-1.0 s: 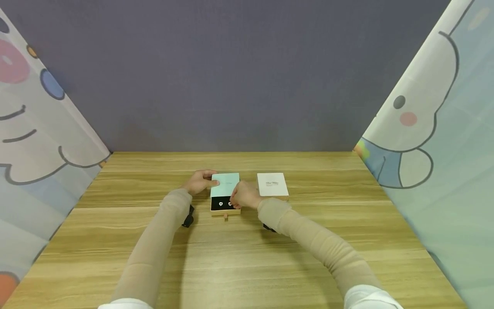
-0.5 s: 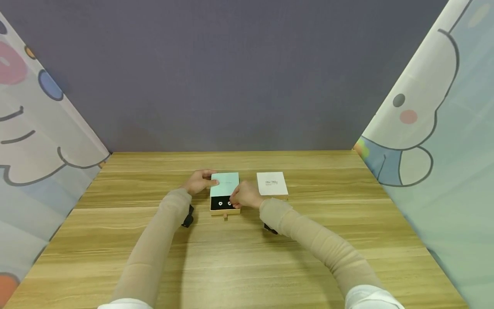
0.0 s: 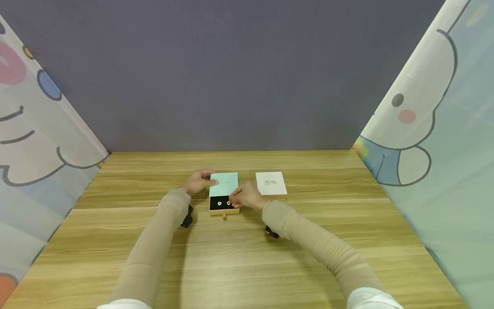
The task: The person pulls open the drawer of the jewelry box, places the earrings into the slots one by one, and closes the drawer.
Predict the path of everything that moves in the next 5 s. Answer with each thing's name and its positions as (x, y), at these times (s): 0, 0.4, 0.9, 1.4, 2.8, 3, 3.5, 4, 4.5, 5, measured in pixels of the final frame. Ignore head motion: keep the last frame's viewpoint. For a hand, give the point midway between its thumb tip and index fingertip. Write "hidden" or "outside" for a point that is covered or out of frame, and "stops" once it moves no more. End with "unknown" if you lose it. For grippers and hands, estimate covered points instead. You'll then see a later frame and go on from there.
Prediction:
right hand: (227, 203) (227, 201) (229, 200) (226, 208) (219, 217) (219, 218) (219, 214) (218, 214) (218, 212) (218, 209)

